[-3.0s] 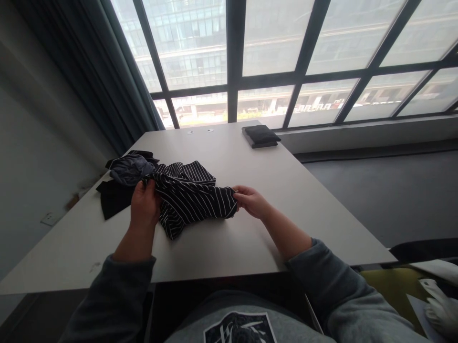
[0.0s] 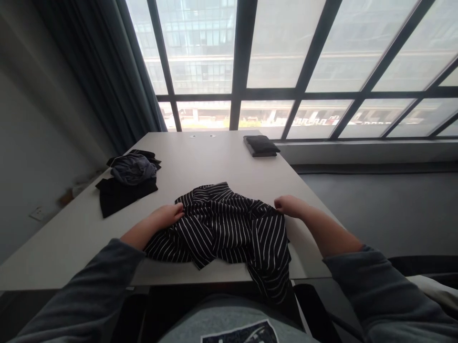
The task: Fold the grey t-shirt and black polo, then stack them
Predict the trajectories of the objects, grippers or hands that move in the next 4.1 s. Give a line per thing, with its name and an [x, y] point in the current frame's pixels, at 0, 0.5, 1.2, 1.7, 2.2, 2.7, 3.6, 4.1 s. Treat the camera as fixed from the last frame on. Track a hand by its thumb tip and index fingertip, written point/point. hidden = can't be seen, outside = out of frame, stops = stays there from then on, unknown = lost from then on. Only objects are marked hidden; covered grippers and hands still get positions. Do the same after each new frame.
left hand: [182, 213]/[181, 213] [194, 191]/[198, 184] [199, 190]/[197, 197] [201, 194]/[200, 195] [193, 183]/[193, 184] [202, 185]/[199, 185] [213, 204]/[213, 192] [201, 191]/[202, 190]
right hand: [277, 209]/[278, 211] [245, 174]/[244, 177] [226, 189]/[226, 189] [231, 187]/[229, 185] [233, 180]/[232, 183] [228, 189]/[222, 175] [220, 192]/[220, 194] [225, 192]/[220, 189]

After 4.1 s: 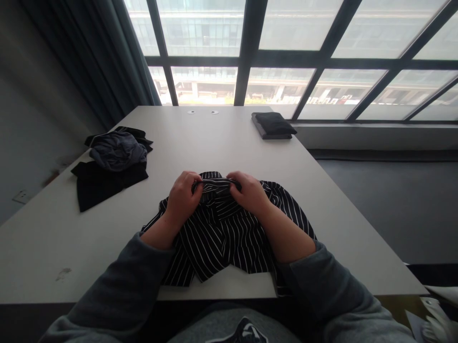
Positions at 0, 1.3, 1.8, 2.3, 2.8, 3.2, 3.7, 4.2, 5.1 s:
left hand: [200, 184]/[202, 183] [199, 185]/[200, 186] [205, 186]/[207, 182] [219, 196]/[216, 198] [222, 201]/[215, 199] [222, 205]/[222, 192] [219, 197]/[219, 197] [219, 209]/[223, 201] [195, 184]/[194, 186]
right hand: [231, 185]/[225, 181] [228, 192]/[227, 190] [232, 185]/[229, 185] [225, 193]/[221, 187] [221, 194]/[221, 190] [222, 192]/[227, 187] [224, 191]/[223, 184] [235, 189]/[225, 191] [243, 184]/[239, 186]

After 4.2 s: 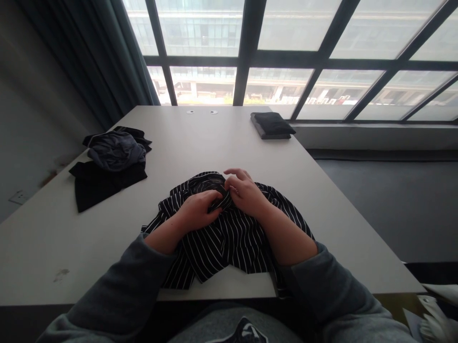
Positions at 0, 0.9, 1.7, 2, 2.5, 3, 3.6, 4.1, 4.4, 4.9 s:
black shirt with white stripes: [222, 236] [222, 233] [222, 233] [221, 230] [219, 227] stops
left hand: [218, 209]/[223, 201] [195, 184]/[194, 186] [189, 188]/[194, 186] [188, 194]/[198, 192] [192, 177]/[185, 176] [189, 177]/[187, 169] [189, 176]/[184, 168] [189, 193]/[186, 190] [183, 185]/[187, 184] [188, 191]/[189, 188]
right hand: [234, 189]/[224, 191] [242, 184]/[239, 185] [239, 189]/[232, 192] [240, 182]/[238, 182] [234, 181]/[237, 177] [240, 182]/[234, 175] [239, 177]/[241, 171] [241, 188]/[242, 182] [245, 184]/[243, 185] [249, 188]/[247, 186]

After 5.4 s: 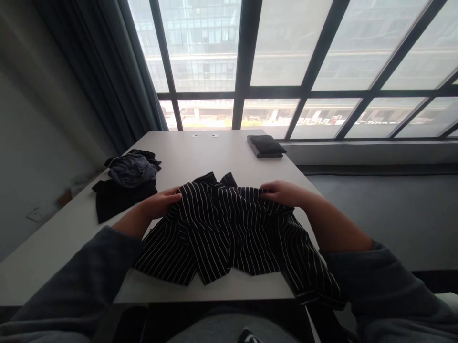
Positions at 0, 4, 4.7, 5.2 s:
black shirt with white stripes: [225, 232] [224, 212] [231, 212] [233, 212]
left hand: [186, 198]/[192, 196] [200, 178]/[195, 173] [210, 243]/[220, 225] [186, 263]/[195, 241]
right hand: [263, 197]/[260, 200] [248, 174]/[249, 170] [285, 194]/[281, 191] [295, 205]/[287, 198]

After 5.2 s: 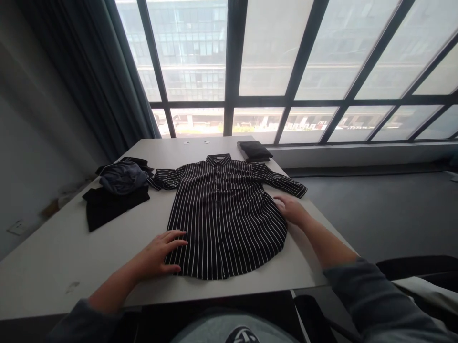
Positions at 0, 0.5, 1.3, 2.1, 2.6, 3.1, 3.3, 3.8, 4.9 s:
black shirt with white stripes: [223, 214] [221, 211] [221, 211] [222, 229] [223, 228] [223, 217] [221, 227] [221, 235] [221, 226]
left hand: [178, 265]/[187, 243] [161, 243]/[166, 240] [137, 229]/[139, 224] [150, 297]/[159, 272] [147, 297]/[151, 296] [130, 271]/[128, 271] [126, 281]/[123, 285] [162, 273]/[161, 278] [187, 270]/[195, 259]
right hand: [280, 205]/[274, 198] [282, 233]/[277, 231] [303, 228]/[297, 225] [310, 269]/[294, 256] [320, 270]/[307, 265] [317, 252]/[313, 247] [324, 271]/[315, 268] [291, 261]/[288, 256] [249, 264]/[245, 267]

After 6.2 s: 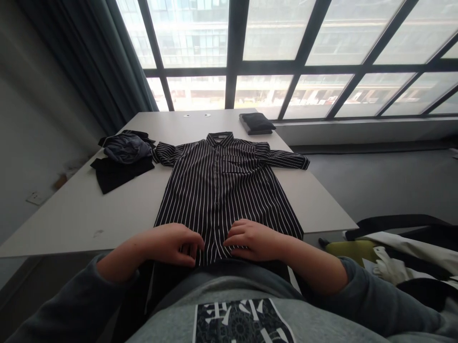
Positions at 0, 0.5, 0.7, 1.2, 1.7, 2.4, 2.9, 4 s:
black shirt with white stripes: [223, 195] [223, 194] [222, 193] [224, 197] [227, 199] [229, 199] [234, 197] [232, 190]
pile of grey and black clothes: [126, 154] [126, 154] [126, 154] [126, 154] [126, 154] [126, 154] [126, 153] [130, 139]
left hand: [194, 258]/[202, 252] [201, 215]/[204, 201] [197, 193]/[199, 183] [208, 166]/[205, 159] unknown
right hand: [231, 251]/[223, 248] [236, 218]/[230, 203] [242, 186]/[240, 177] [259, 155]/[263, 152] [257, 148]/[262, 145] stops

